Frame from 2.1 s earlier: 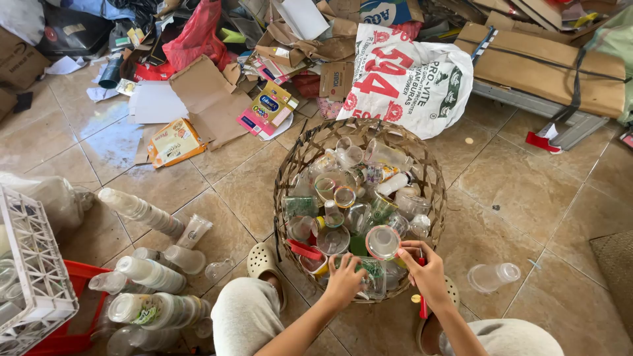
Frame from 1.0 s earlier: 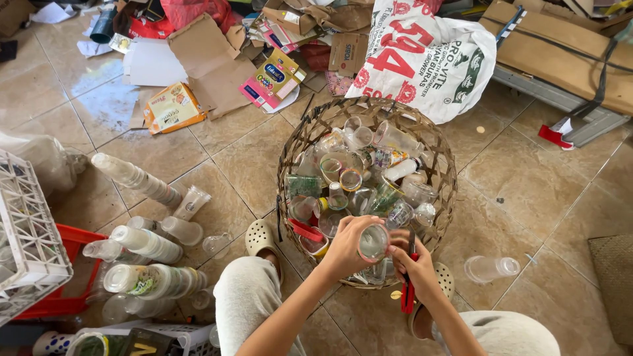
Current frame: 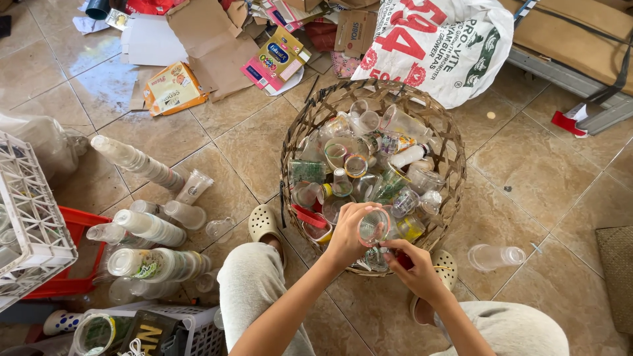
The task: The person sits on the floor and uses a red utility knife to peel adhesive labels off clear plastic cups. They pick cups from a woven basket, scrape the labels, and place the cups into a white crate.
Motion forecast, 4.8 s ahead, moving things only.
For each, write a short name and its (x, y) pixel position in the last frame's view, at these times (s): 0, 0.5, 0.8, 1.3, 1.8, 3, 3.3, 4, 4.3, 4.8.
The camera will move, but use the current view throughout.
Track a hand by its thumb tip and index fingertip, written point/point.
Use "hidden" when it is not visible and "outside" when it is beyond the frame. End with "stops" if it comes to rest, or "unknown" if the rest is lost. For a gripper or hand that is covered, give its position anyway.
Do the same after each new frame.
left hand: (383, 230)/(374, 209) (376, 225)/(367, 210) (377, 225)/(363, 208) (379, 229)/(362, 210) (381, 230)/(365, 214) (377, 222)/(359, 208) (378, 222)/(364, 208) (383, 229)/(369, 210) stops
right hand: (386, 258)/(383, 247) (382, 257)/(384, 257) (381, 256)/(384, 255) (380, 254)/(380, 251) (391, 247)/(394, 248) (385, 251)/(385, 253) (382, 251)/(381, 251) (393, 253)/(393, 253) stops

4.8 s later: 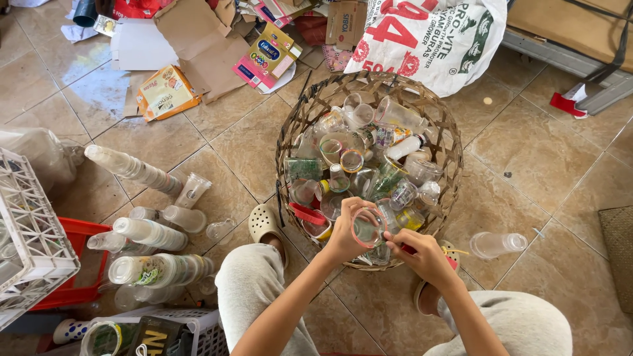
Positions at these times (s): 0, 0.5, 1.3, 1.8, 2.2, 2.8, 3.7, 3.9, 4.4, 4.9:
clear plastic cup with pink rim: (367, 226) (370, 225) (353, 210) (359, 214) (364, 213) (389, 211) (396, 213) (395, 217) stops
red utility knife: (408, 249) (410, 255) (420, 259) (418, 259) (416, 263) (421, 263) (424, 261) (427, 263) stops
left hand: (378, 232)/(364, 205) (380, 231)/(367, 201) (361, 212)/(346, 189) (366, 216)/(354, 194) (375, 224)/(362, 195) (363, 224)/(371, 194) (379, 218)/(375, 199) (382, 223)/(380, 198) (377, 225)/(380, 203) (375, 223)/(378, 206)
right hand: (388, 245)/(391, 248) (392, 253)/(397, 254) (406, 225)/(387, 225) (388, 242)/(389, 243) (392, 231)/(388, 223) (404, 224)/(405, 228) (411, 221)/(410, 228) stops

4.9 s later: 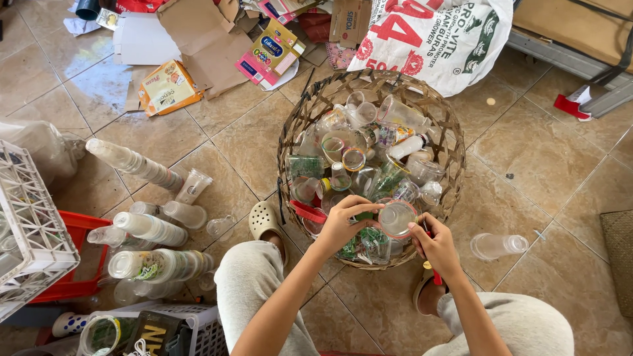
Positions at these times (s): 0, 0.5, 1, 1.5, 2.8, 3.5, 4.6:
clear plastic cup with pink rim: (396, 219) (395, 220) (393, 222) (386, 227) (376, 216) (373, 224) (351, 216)
red utility knife: (433, 261) (432, 260) (432, 263) (428, 264) (420, 253) (418, 256) (414, 267)
left hand: (378, 222)/(381, 205) (380, 226)/(381, 206) (382, 229)/(382, 207) (388, 243)/(387, 199) (377, 217)/(374, 191) (381, 221)/(379, 211) (359, 206)/(346, 206)
right hand: (413, 224)/(414, 231) (410, 225)/(412, 232) (407, 226)/(409, 233) (406, 227)/(405, 232) (400, 238)/(397, 239) (399, 238)/(394, 238) (368, 254)/(364, 244)

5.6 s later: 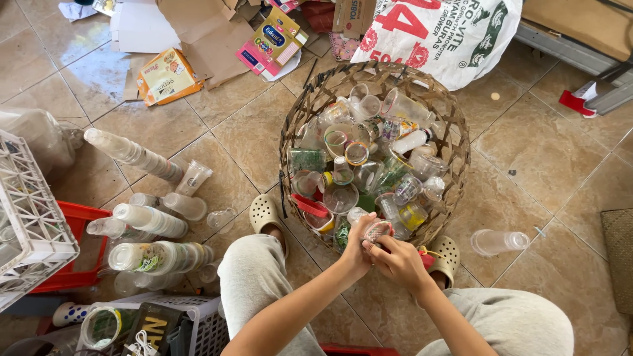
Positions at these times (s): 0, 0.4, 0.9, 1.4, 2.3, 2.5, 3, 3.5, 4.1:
clear plastic cup with pink rim: (369, 225) (368, 225) (363, 229) (361, 226) (357, 220) (356, 224) (355, 221) (361, 225) (366, 226)
red utility knife: (417, 257) (414, 266) (395, 251) (388, 248) (396, 255) (396, 252) (396, 252) (399, 257) (401, 259)
left hand: (372, 211)/(376, 219) (370, 217)/(381, 227) (379, 220)/(368, 223) (376, 216)/(373, 215) (375, 226)/(353, 198) (374, 229)/(350, 203) (371, 226)/(351, 199) (377, 233)/(357, 203) (384, 233)/(362, 208)
right hand: (371, 253)/(365, 244) (374, 246)/(371, 246) (378, 234)/(379, 236) (370, 237)/(373, 241) (390, 244)/(386, 236) (384, 249)/(384, 244) (381, 245)/(383, 243) (399, 236)/(397, 235) (403, 232)/(399, 234)

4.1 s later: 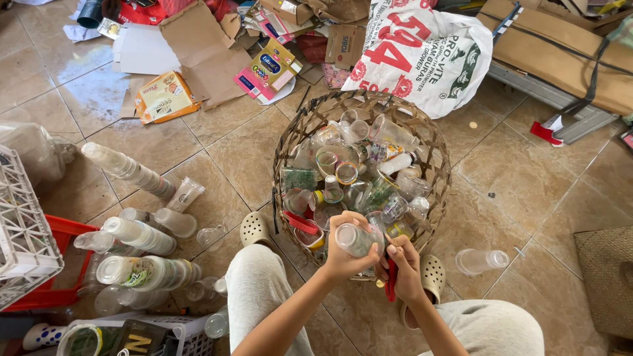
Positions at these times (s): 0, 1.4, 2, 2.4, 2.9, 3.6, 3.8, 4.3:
clear plastic cup with pink rim: (358, 240) (356, 242) (362, 244) (353, 236) (350, 234) (348, 233) (349, 232) (350, 226)
red utility knife: (392, 274) (394, 273) (392, 274) (390, 273) (389, 275) (387, 260) (391, 256) (394, 258)
left hand: (375, 247)/(353, 223) (373, 252)/(355, 225) (375, 256)/(363, 227) (365, 246)/(352, 217) (363, 241)/(348, 213) (361, 240)/(347, 212) (363, 239)/(348, 212) (354, 232)/(353, 207)
right hand: (393, 247)/(389, 249) (393, 250)/(391, 251) (391, 245)/(389, 248) (386, 247)/(383, 248) (384, 249)/(378, 233) (382, 250)/(374, 239) stops

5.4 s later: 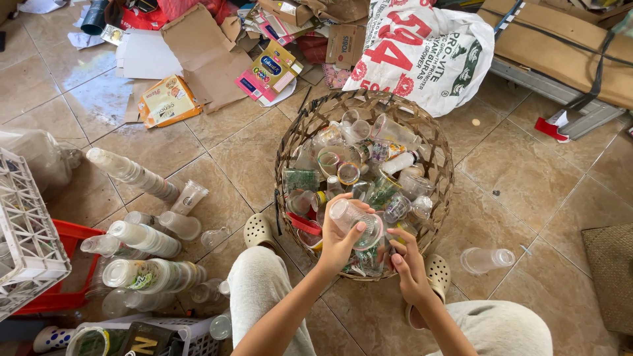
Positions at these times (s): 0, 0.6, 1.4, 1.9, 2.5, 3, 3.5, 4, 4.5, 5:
clear plastic cup with pink rim: (355, 222) (356, 226) (356, 223) (355, 223) (344, 226) (343, 212) (357, 213) (370, 221) (380, 234) (375, 235)
red utility knife: (399, 259) (394, 261) (396, 258) (398, 258) (420, 244) (407, 250) (406, 242) (397, 255) (404, 264) (400, 253)
left hand: (365, 225)/(350, 196) (366, 229)/(353, 202) (373, 231)/(352, 198) (367, 229)/(350, 199) (357, 221)/(337, 205) (352, 204)/(337, 191) (353, 211)/(358, 200) (368, 213)/(363, 206) (378, 228)/(379, 227) (382, 229)/(381, 227)
right hand: (396, 254)/(389, 231) (382, 258)/(387, 240) (383, 254)/(384, 242) (381, 252)/(384, 239) (412, 231)/(408, 220) (388, 246)/(388, 242) (401, 240)/(400, 227) (380, 250)/(384, 242) (378, 256)/(383, 256) (385, 245)/(388, 244)

